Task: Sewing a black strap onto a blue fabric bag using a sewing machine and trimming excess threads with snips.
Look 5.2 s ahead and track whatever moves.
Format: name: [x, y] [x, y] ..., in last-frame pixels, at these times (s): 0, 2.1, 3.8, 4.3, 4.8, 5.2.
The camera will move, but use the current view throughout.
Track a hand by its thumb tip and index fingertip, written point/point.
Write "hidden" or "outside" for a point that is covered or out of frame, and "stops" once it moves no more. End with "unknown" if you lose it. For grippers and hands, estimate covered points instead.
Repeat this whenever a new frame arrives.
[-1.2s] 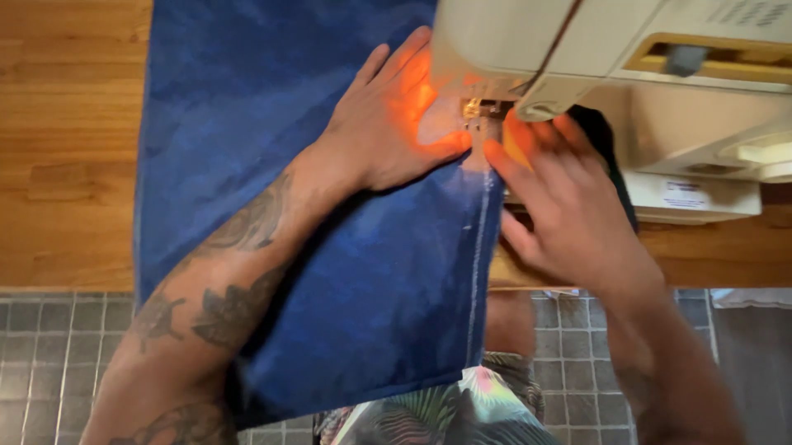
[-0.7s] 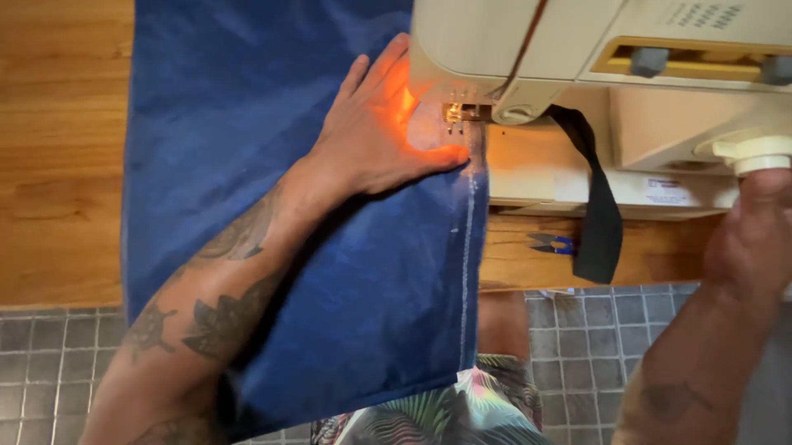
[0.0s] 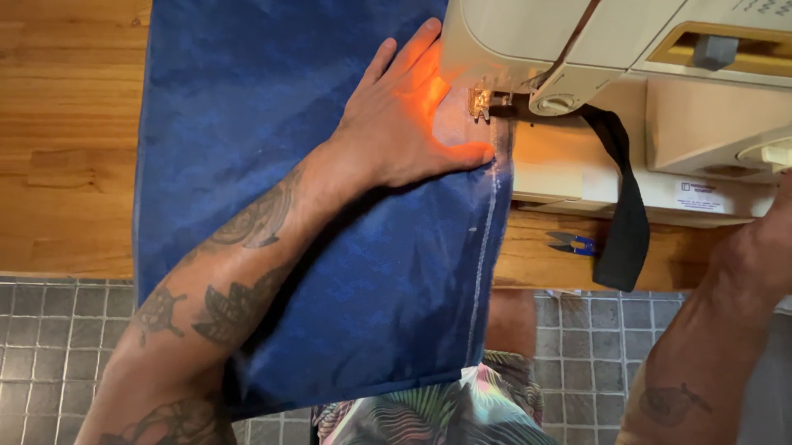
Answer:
black strap: [625, 173] [625, 173] [617, 289] [639, 227] stops
left hand: [487, 156]/[481, 47] [487, 154]/[482, 60] [499, 152]/[483, 72] [501, 150]/[488, 64] stops
right hand: outside/[791, 172] [633, 158]/[612, 136] [515, 147]/[524, 118] outside [675, 175]/[651, 133] [561, 80]/[575, 98]

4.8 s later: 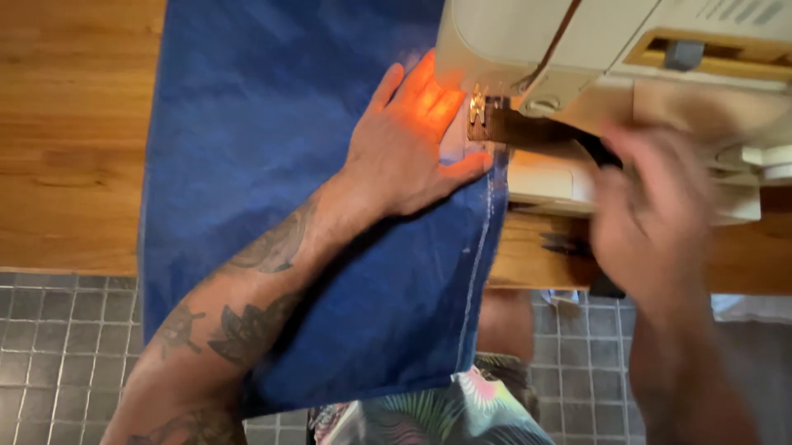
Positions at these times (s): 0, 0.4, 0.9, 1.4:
right hand: [650, 180]/[626, 140] [541, 91]/[555, 108] [540, 78]/[554, 91] [546, 74]/[558, 92]

